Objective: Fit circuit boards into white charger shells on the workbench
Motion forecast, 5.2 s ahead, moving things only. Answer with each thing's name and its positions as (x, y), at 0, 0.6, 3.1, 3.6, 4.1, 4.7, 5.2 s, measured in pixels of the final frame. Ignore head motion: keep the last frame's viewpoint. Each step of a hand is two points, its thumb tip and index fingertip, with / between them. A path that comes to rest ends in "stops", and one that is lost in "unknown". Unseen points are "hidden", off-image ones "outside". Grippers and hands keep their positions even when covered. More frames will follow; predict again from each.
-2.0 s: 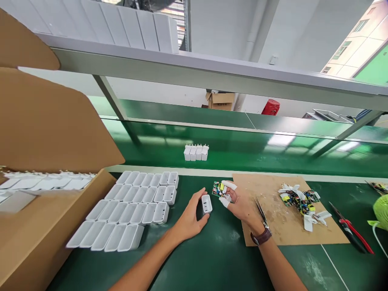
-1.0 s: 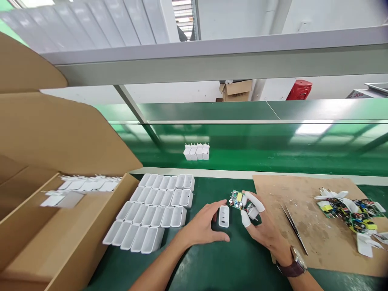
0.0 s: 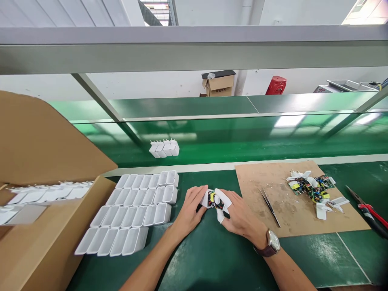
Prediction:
white charger shell: (206, 199) (206, 198) (200, 207) (208, 203) (214, 204) (211, 202) (215, 206)
circuit board with white plug cap: (213, 199) (213, 198) hidden (206, 194) stops
left hand: (206, 204)/(208, 187) (206, 203)/(209, 187) (204, 215)/(207, 190) (201, 197)/(207, 189) (206, 206)/(196, 183) (203, 201)/(200, 186) (208, 207)/(196, 183)

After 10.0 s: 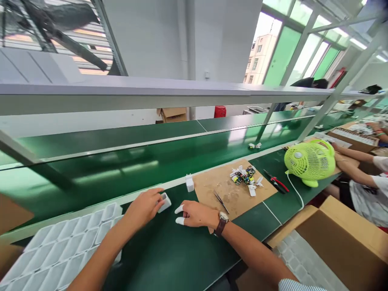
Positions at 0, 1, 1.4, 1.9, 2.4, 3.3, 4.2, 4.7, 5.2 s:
white charger shell: (164, 202) (166, 216) (163, 217) (160, 218) (159, 219) stops
circuit board with white plug cap: hidden (231, 175) (179, 213) (175, 214) (176, 216) (161, 216) stops
left hand: (162, 200)/(159, 207) (168, 222)/(168, 217) (163, 226)/(164, 206) (159, 229)/(162, 208) (164, 230)/(156, 203) (160, 225)/(152, 204) stops
right hand: (179, 222)/(178, 216) (229, 175)/(226, 172) (191, 202)/(187, 200) (185, 224)/(173, 213) (185, 217)/(177, 209) (179, 221)/(162, 212) (170, 223)/(165, 218) (168, 220)/(166, 218) (164, 222)/(161, 216)

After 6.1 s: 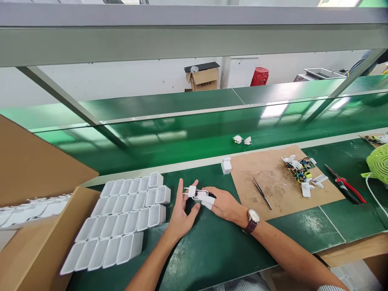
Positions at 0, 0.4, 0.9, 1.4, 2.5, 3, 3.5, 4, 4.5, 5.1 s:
white charger shell: (202, 197) (206, 201) (200, 197) (201, 198) (206, 200) (203, 196) (204, 196) (203, 197) (218, 168) (219, 167)
circuit board with white plug cap: (195, 193) (199, 196) (194, 193) (194, 193) (199, 192) (205, 183) (203, 191) (203, 193) (220, 163) hidden
circuit board with white plug cap: (238, 140) (238, 140) (238, 140) (238, 140) (238, 140) (238, 140) (238, 140) (238, 140) (238, 140) (241, 180)
left hand: (197, 201)/(180, 180) (201, 205)/(180, 181) (193, 198)/(192, 190) (192, 199)/(192, 191) (208, 210)/(193, 192) (205, 206)/(195, 188) (205, 205)/(206, 200) (206, 206)/(205, 203) (224, 172)/(219, 168) unknown
right hand: (206, 203)/(200, 196) (208, 202)/(201, 198) (204, 204)/(200, 195) (205, 204)/(200, 197) (208, 194)/(202, 196) (207, 197)/(205, 189) (204, 210)/(203, 181) (211, 209)/(204, 184) (235, 182)/(232, 165) (240, 179)/(235, 166)

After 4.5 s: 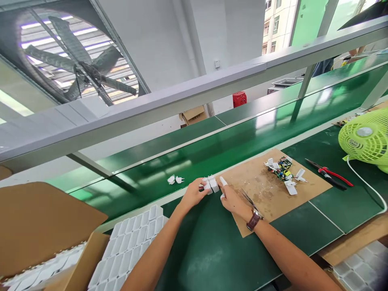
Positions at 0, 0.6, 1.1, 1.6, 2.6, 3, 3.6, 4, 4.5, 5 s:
white charger shell: (162, 225) (162, 225) (162, 223) (163, 221) (194, 212) (193, 220) stops
circuit board with white plug cap: (172, 180) (182, 204) (197, 241) (189, 239) (177, 228) (156, 230) (165, 227) (165, 227) (169, 225) (174, 222)
right hand: (224, 196)/(217, 181) (224, 192)/(215, 181) (216, 199)/(208, 190) (205, 216)/(197, 209) (217, 222)/(204, 208) (207, 224)/(190, 212) (208, 225)/(194, 216) (209, 226)/(194, 217) (208, 224)/(197, 220) (208, 223)/(203, 223)

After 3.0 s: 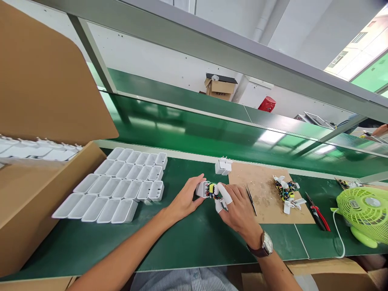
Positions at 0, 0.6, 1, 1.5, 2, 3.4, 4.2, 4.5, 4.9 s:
circuit board with white plug cap: (211, 190) (208, 189) (208, 189) (210, 189) (211, 188) (211, 181) (210, 177) stops
left hand: (203, 196)/(204, 176) (203, 196)/(204, 176) (203, 197)/(204, 176) (203, 197)/(204, 176) (204, 197)/(204, 176) (207, 195)/(196, 167) (199, 188)/(202, 177) stops
right hand: (222, 201)/(216, 184) (219, 202)/(211, 188) (220, 202)/(210, 189) (219, 201)/(211, 193) (219, 200)/(213, 197) (209, 193)/(203, 188) (205, 195)/(203, 186) (209, 193)/(211, 180) (205, 194)/(202, 184)

